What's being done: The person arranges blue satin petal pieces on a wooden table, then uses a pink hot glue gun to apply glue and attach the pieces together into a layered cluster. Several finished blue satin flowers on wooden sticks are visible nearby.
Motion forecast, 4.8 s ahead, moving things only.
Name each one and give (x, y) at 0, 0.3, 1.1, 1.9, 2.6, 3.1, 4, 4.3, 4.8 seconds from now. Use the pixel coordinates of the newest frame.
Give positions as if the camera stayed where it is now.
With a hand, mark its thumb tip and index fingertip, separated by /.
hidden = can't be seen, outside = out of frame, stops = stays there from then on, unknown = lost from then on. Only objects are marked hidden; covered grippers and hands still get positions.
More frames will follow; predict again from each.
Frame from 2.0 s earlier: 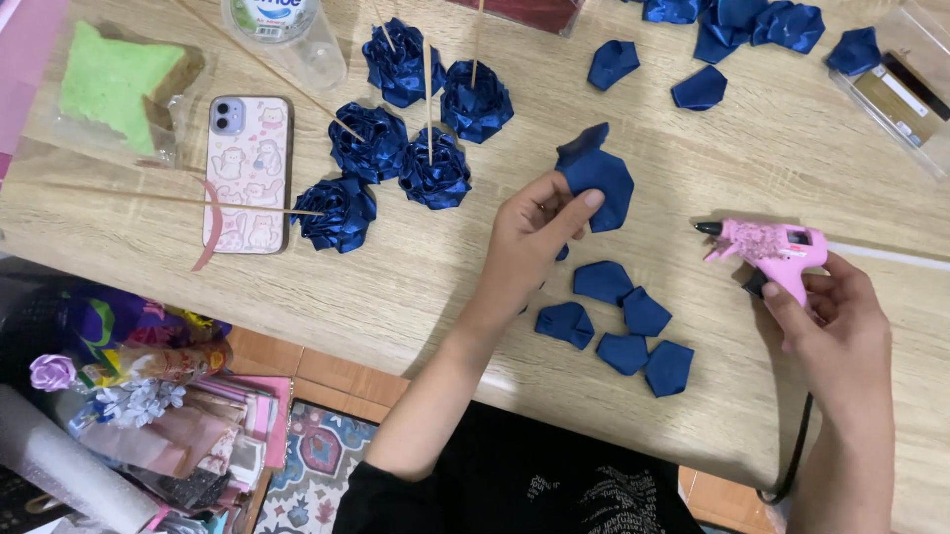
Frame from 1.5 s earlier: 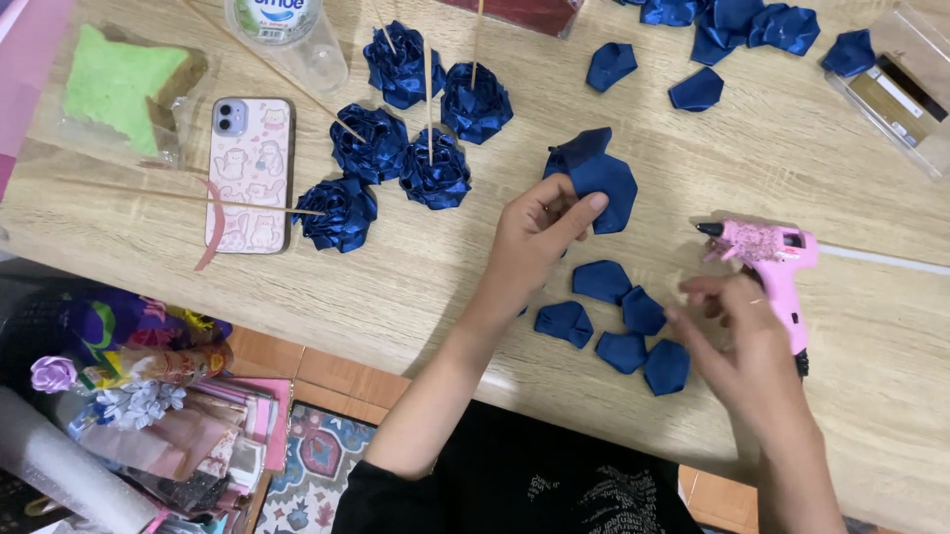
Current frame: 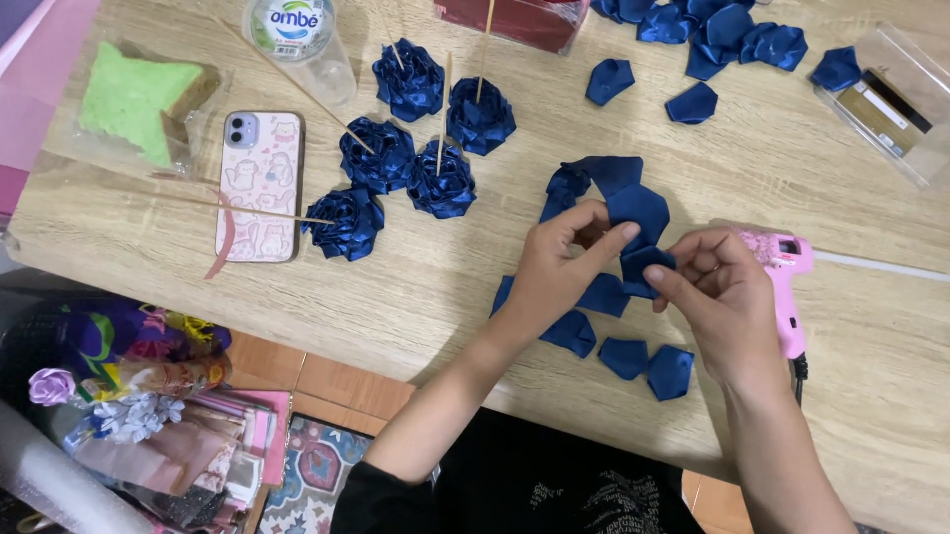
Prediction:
pink hot glue gun: (778, 261) (778, 261) (778, 261) (761, 261) (757, 312) (725, 318) (776, 260) (779, 253) (779, 246)
blue satin petal: (644, 270) (653, 264) (653, 272) (630, 235) (636, 247) (636, 246) (623, 225) stops
left hand: (635, 230)/(606, 254) (660, 265)/(652, 238) (653, 257)/(634, 267) (621, 224)/(609, 230) (638, 237)/(598, 253) (638, 241)/(602, 255) (618, 220)/(603, 225) (614, 218)/(609, 213) (616, 219)/(614, 199)
right hand: (650, 272)/(671, 255) (659, 265)/(668, 236) (665, 252)/(666, 246) (762, 300)/(781, 304) (725, 341)/(714, 305) (699, 352)/(692, 338) (774, 285)/(790, 270) (775, 280)/(817, 263) (707, 281)/(716, 249)

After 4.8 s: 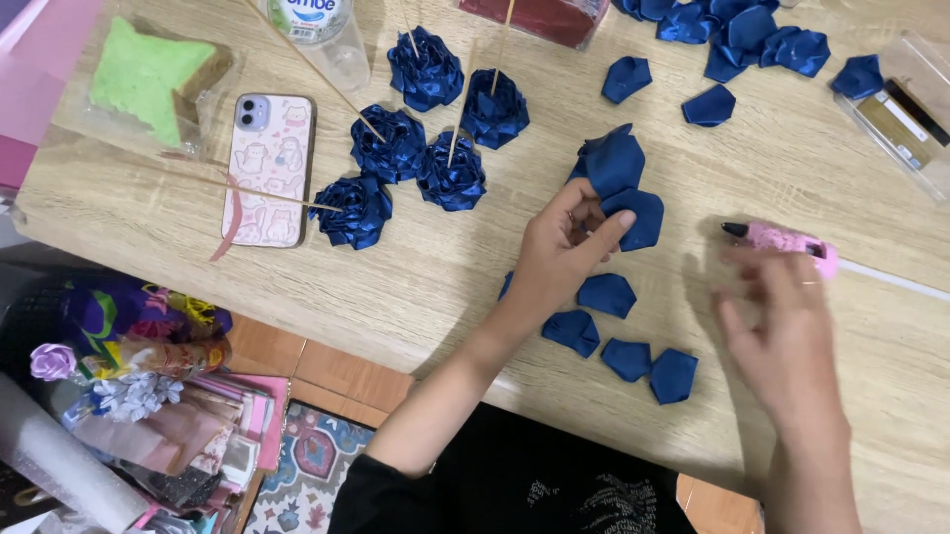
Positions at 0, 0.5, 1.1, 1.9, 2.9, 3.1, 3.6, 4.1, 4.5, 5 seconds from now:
pink hot glue gun: (787, 246) (787, 246) (787, 246) (787, 246) (788, 256) (779, 255) (840, 308) (754, 319) (749, 317) (794, 280)
strip of joined blue satin petals: (609, 166) (609, 173) (616, 178) (620, 183) (610, 169) (614, 170) (606, 165) stops
blue satin petal: (638, 220) (647, 231) (653, 230) (658, 241) (637, 198) (637, 200) (621, 185) stops
blue satin petal: (606, 295) (637, 283) (677, 267) (671, 262) (668, 242) (666, 244) (662, 228) stops
left hand: (629, 219)/(627, 198) (640, 229)/(630, 220) (653, 235)/(623, 239) (660, 263)/(649, 239) (647, 237)/(651, 232) (645, 235)/(647, 230) (636, 221)/(635, 223) (637, 224)/(640, 217) (637, 226)/(642, 215) (634, 222)/(634, 222)
right hand: (717, 286)/(727, 254) (645, 298)/(655, 286) (678, 277)/(696, 275) (666, 266)/(679, 261) (773, 290)/(803, 296) (781, 286)/(804, 286) (777, 341)/(793, 297) (720, 346)/(713, 338) (720, 341)/(713, 335) (759, 325)/(750, 304)

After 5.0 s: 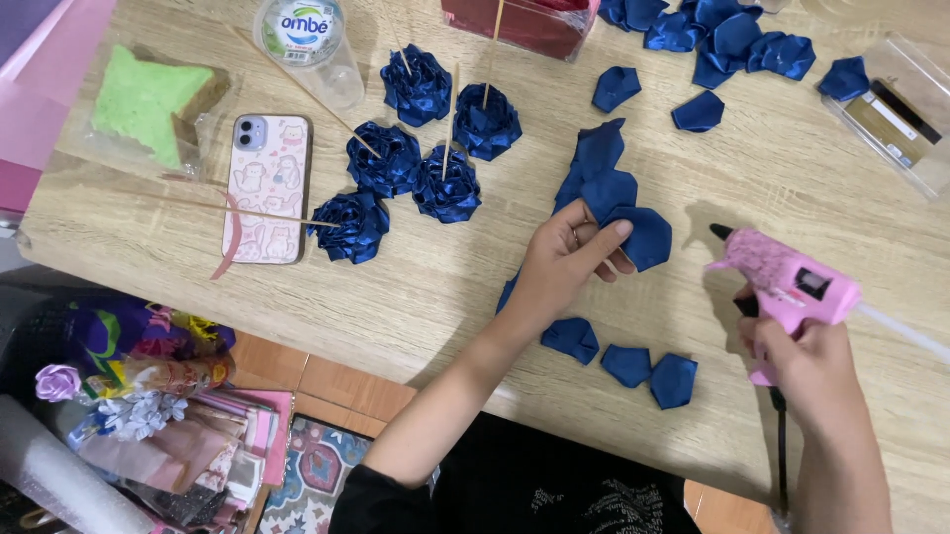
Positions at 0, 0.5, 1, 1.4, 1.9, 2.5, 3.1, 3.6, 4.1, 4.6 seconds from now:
pink hot glue gun: (787, 282) (791, 271) (809, 270) stops
strip of joined blue satin petals: (595, 175) (598, 174) (603, 174) (602, 175) (604, 176) (604, 177) (607, 175) (619, 175) (630, 172) (620, 174)
blue satin petal: (610, 193) (611, 192) (612, 192) (613, 193) (622, 198) (619, 197) (631, 202) (639, 202) hidden hidden
blue satin petal: (646, 237) (646, 238) (648, 238) (647, 239) (653, 245) (652, 240) (652, 245) (656, 248) (672, 241) (646, 222)
blue satin petal: (672, 380) (672, 380) (676, 379) (700, 394) (693, 299) (673, 281) (656, 282) (650, 288) (665, 289) (648, 268)
left hand: (626, 229)/(627, 228) (626, 228)/(628, 222) (628, 228)/(630, 220) (630, 231)/(632, 218) (638, 236)/(638, 223) (643, 230)/(639, 222) (649, 234)/(641, 238) (659, 233)/(633, 252) (680, 268)/(663, 267) (640, 240)/(653, 235)
right hand: (756, 327)/(746, 306) (795, 305)/(813, 304) (672, 392)/(670, 345) (694, 393)/(706, 393) (698, 305)/(726, 303) (661, 277)/(698, 283) (654, 275)/(666, 263) (637, 281)/(651, 289) (656, 271)/(673, 288) (708, 294)/(713, 252)

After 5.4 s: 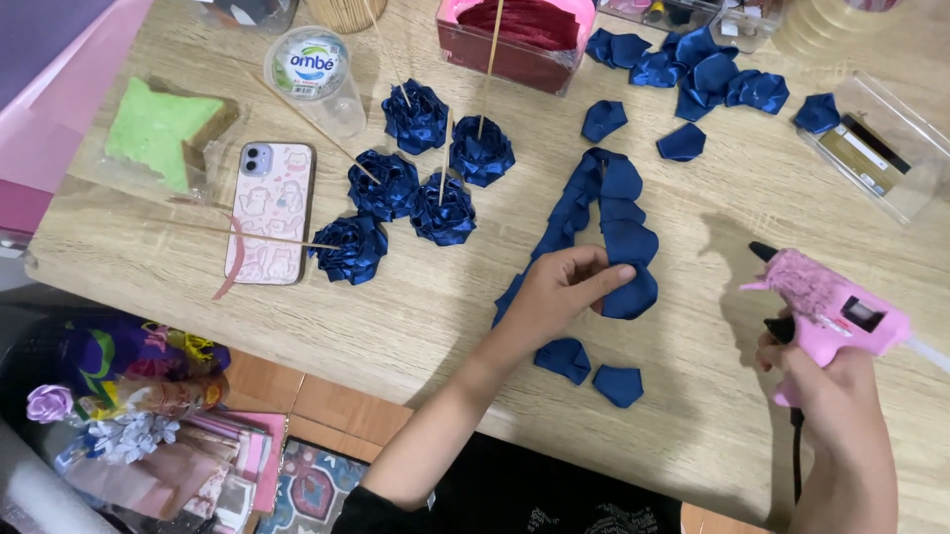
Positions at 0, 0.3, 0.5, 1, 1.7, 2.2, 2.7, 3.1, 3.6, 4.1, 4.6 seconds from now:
pink hot glue gun: (824, 304) (763, 364) (716, 366) (706, 364) (803, 307) (804, 294) stops
strip of joined blue satin petals: (606, 200) (606, 202) (605, 204) (600, 204) (596, 202) (593, 201) (581, 205) (595, 207) (591, 200) (591, 202) (603, 201)
blue satin petal: (631, 245) (625, 241) (624, 240) (620, 238) (614, 229) (597, 217) (576, 209) (608, 231) (597, 232) (597, 237) hidden
blue satin petal: (631, 292) (631, 292) (631, 289) (628, 286) (625, 277) (611, 270) (592, 259) (624, 282) (635, 267) (636, 263) (645, 264)
blue satin petal: (617, 386) (617, 386) (617, 386) (617, 386) (617, 386) (617, 386) (614, 389) (659, 375) (696, 304) (666, 281) (664, 298)
left hand: (631, 272)/(606, 297) (627, 271)/(605, 289) (626, 271)/(606, 288) (622, 270)/(602, 285) (617, 260)/(586, 280) (599, 249)/(574, 268) (579, 240)/(570, 251) (615, 267)/(599, 269) (618, 265)/(605, 252) (624, 268)/(612, 248) (662, 304)/(657, 282)
right hand: (783, 382)/(789, 357) (719, 389)/(722, 340) (693, 390)/(687, 367) (692, 390)/(689, 375) (797, 341)/(801, 335) (816, 329)/(838, 318) (609, 391)/(611, 357) (665, 376)/(657, 341) (703, 323)/(714, 309) (661, 292)/(695, 290) (653, 294)/(668, 279)

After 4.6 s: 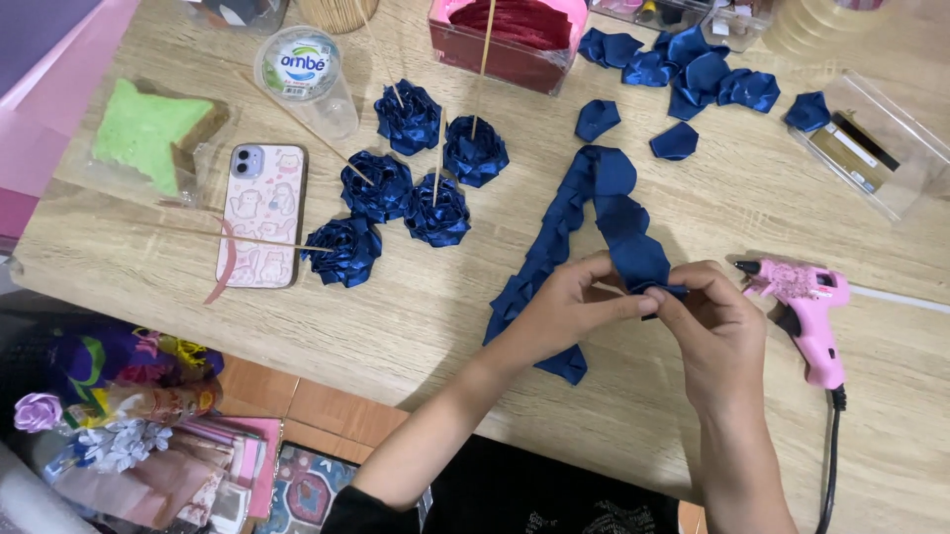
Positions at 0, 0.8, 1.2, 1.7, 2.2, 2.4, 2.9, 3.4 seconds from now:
pink hot glue gun: (803, 292) (800, 288) (863, 300) (769, 372) (725, 349) (712, 342) (844, 285) (825, 282)
strip of joined blue satin petals: (597, 200) (591, 202) (587, 197) (592, 199) (588, 200) (587, 199) (559, 189) (565, 193)
blue satin petal: (640, 263) (605, 240) (603, 227) (604, 230) (605, 231) (600, 229) (545, 196) (551, 200)
blue satin petal: (659, 297) (630, 283) (630, 271) (634, 274) (630, 275) (628, 272) (577, 236) (585, 241)
left hand: (657, 303)/(652, 281) (616, 265)/(618, 270) (616, 258)/(623, 251) (621, 263)/(622, 258) (619, 265)/(623, 241) (616, 261)/(621, 251) (564, 225)/(571, 204) (570, 230)/(576, 212)
right hand: (648, 293)/(662, 277) (792, 337)/(823, 326) (798, 365)/(807, 328) (723, 392)/(729, 340) (695, 371)/(690, 357) (700, 373)/(702, 356) (852, 318)/(870, 317) (769, 338)/(773, 327)

